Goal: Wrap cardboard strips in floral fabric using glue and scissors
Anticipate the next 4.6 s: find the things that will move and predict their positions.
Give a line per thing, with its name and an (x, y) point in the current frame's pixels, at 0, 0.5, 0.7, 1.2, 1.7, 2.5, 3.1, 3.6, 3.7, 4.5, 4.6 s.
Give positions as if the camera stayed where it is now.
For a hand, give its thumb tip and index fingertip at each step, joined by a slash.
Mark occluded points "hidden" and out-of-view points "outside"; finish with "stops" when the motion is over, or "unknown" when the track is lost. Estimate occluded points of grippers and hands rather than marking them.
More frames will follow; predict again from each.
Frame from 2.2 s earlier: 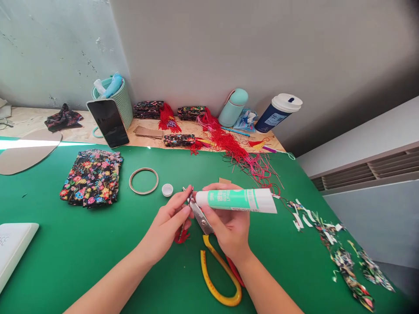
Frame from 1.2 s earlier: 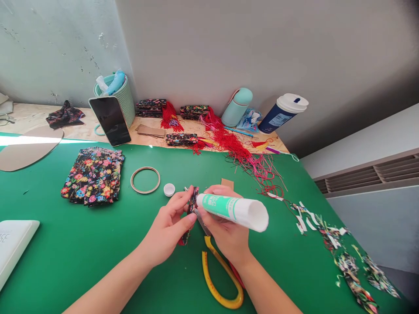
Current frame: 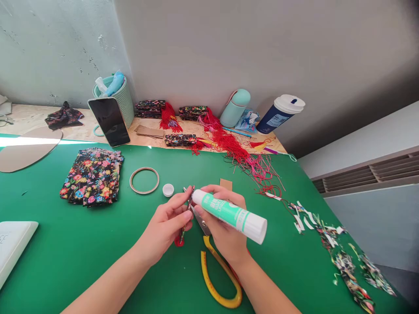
green and white glue stick: (228, 213) (242, 210) (230, 215) (224, 209) (223, 207) (211, 200) (152, 180) stops
floral fabric-wrapped strip with red tassel: (185, 218) (185, 218) (187, 220) (191, 219) (192, 220) (174, 208) (129, 182) (131, 181) (129, 182) (134, 182) (136, 182)
left hand: (195, 210)/(196, 186) (191, 210)/(206, 203) (194, 214)/(209, 209) (192, 220)/(198, 232) (192, 221)/(200, 233) (198, 218)/(191, 199) (154, 180)/(143, 178) (153, 177)/(142, 181) (151, 176)/(141, 179) (157, 179)/(147, 176) (160, 181)/(150, 177)
right hand: (199, 205)/(214, 198) (220, 198)/(224, 198) (205, 205)/(210, 198) (197, 208)/(202, 206) (197, 210)/(199, 203) (203, 209)/(200, 181) (195, 210)/(211, 177) (194, 211)/(206, 180) stops

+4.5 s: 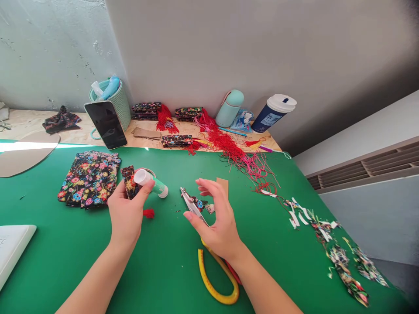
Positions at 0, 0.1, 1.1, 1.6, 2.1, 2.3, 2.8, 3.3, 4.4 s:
green and white glue stick: (149, 181) (149, 182) (129, 175) (139, 173) stops
small white glue cap: (164, 192) (160, 192) (151, 186) (147, 183) stops
floral fabric-wrapped strip with red tassel: (130, 183) (132, 183) (116, 181) (127, 182) (175, 202) (180, 209) (184, 208) (179, 209) (180, 209)
left hand: (153, 180)/(143, 177) (155, 181)/(146, 178) (139, 176)/(129, 180) (145, 173)/(124, 158) (173, 206)/(176, 183) (182, 205)/(189, 188) (188, 208)/(191, 187) (187, 211)/(177, 183) (187, 209)/(185, 196)
right hand: (188, 209)/(198, 180) (188, 210)/(197, 181) (188, 210)/(195, 181) (186, 212)/(192, 184) (190, 210)/(192, 187) (190, 208)/(187, 189) (191, 205)/(189, 191) (195, 204)/(191, 191) (194, 203)/(202, 203)

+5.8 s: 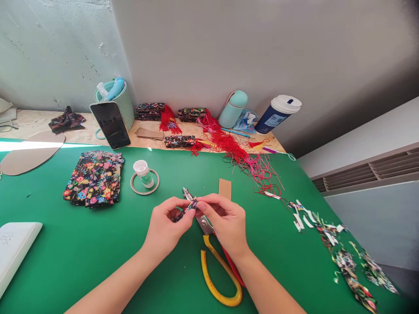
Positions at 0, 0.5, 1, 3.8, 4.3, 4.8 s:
floral fabric-wrapped strip with red tassel: (185, 210) (190, 211) (194, 209) (196, 223) (195, 222) (175, 210)
scissors with yellow and red handles: (214, 246) (214, 246) (214, 246) hidden hidden (236, 247)
left hand: (195, 210)/(196, 209) (200, 214)/(199, 213) (198, 210)/(196, 212) (193, 207)/(184, 207) (194, 205)/(190, 203) (181, 195)/(182, 193)

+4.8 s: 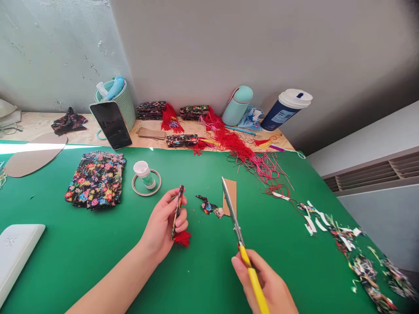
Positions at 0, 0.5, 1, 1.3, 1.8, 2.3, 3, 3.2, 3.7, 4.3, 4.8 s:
floral fabric-wrapped strip with red tassel: (177, 213) (179, 213) (181, 213) (184, 212) (189, 207) (186, 219) (189, 215) (186, 221) (193, 215) (198, 213) (204, 201)
scissors with yellow and red handles: (243, 252) (231, 240) (231, 240) (230, 242) stops
left hand: (184, 197)/(184, 195) (180, 196)/(191, 198) (185, 195)/(189, 203) (194, 203)/(187, 201) (199, 210)/(200, 204) (198, 209)/(197, 217) (201, 211)/(201, 214) (198, 206)/(199, 218) (208, 221)/(208, 206) (200, 209)/(208, 202) (202, 213)/(205, 203)
right hand: (230, 255)/(234, 265) (228, 249)/(235, 241) (232, 250)/(238, 243) (230, 252)/(239, 248) (219, 238)/(217, 227) (197, 199)/(191, 196) (197, 203)/(192, 197) (197, 204)/(192, 197) (202, 200)/(195, 194) (212, 190)/(202, 182) (218, 185)/(209, 173)

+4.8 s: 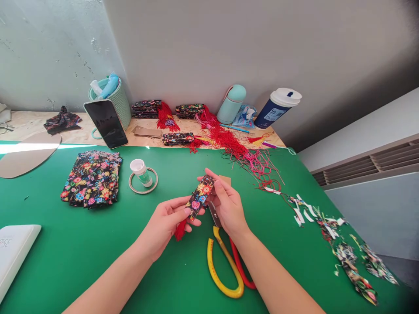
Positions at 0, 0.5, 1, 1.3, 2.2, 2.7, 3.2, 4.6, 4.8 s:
floral fabric-wrapped strip with red tassel: (200, 196) (201, 191) (202, 192) (202, 192) (200, 195) (204, 189) (203, 190) (200, 191) (200, 193)
left hand: (198, 207)/(200, 198) (189, 199)/(193, 200) (200, 204)/(198, 206) (199, 203)/(197, 208) (200, 204)/(194, 213) (194, 206)/(195, 206) (189, 206)/(194, 208) (194, 203)/(189, 195) (195, 205)/(189, 192)
right hand: (212, 180)/(204, 170) (205, 186)/(210, 164) (205, 187)/(211, 165) (206, 187)/(210, 165) (203, 188)/(206, 170) (209, 186)/(218, 175) (208, 187)/(216, 176) (205, 191)/(202, 172) (199, 194)/(197, 178)

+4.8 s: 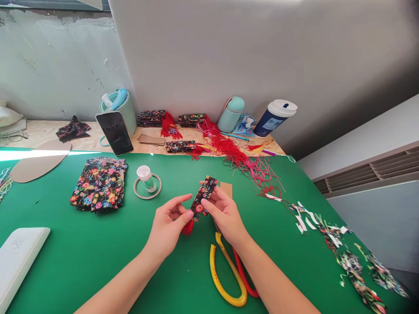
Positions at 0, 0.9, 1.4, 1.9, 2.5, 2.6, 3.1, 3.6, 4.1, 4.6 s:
floral fabric-wrapped strip with red tassel: (202, 198) (203, 197) (203, 200) (205, 201) (208, 205) (208, 203) (205, 202) (206, 205) (205, 201) (203, 198)
left hand: (198, 209)/(192, 197) (201, 214)/(192, 204) (202, 215)/(195, 215) (205, 218)/(197, 220) (204, 220)/(204, 206) (202, 221)/(200, 201) (199, 212)/(197, 203) (200, 214)/(198, 218) (191, 212)/(199, 212) (200, 213)/(199, 208)
right hand: (202, 199)/(200, 184) (201, 201)/(199, 193) (199, 206)/(199, 203) (203, 206)/(202, 206) (213, 208)/(209, 193) (210, 211)/(206, 191) (207, 204)/(202, 197) (208, 199)/(203, 206) (204, 203)/(201, 191) (207, 197)/(194, 189)

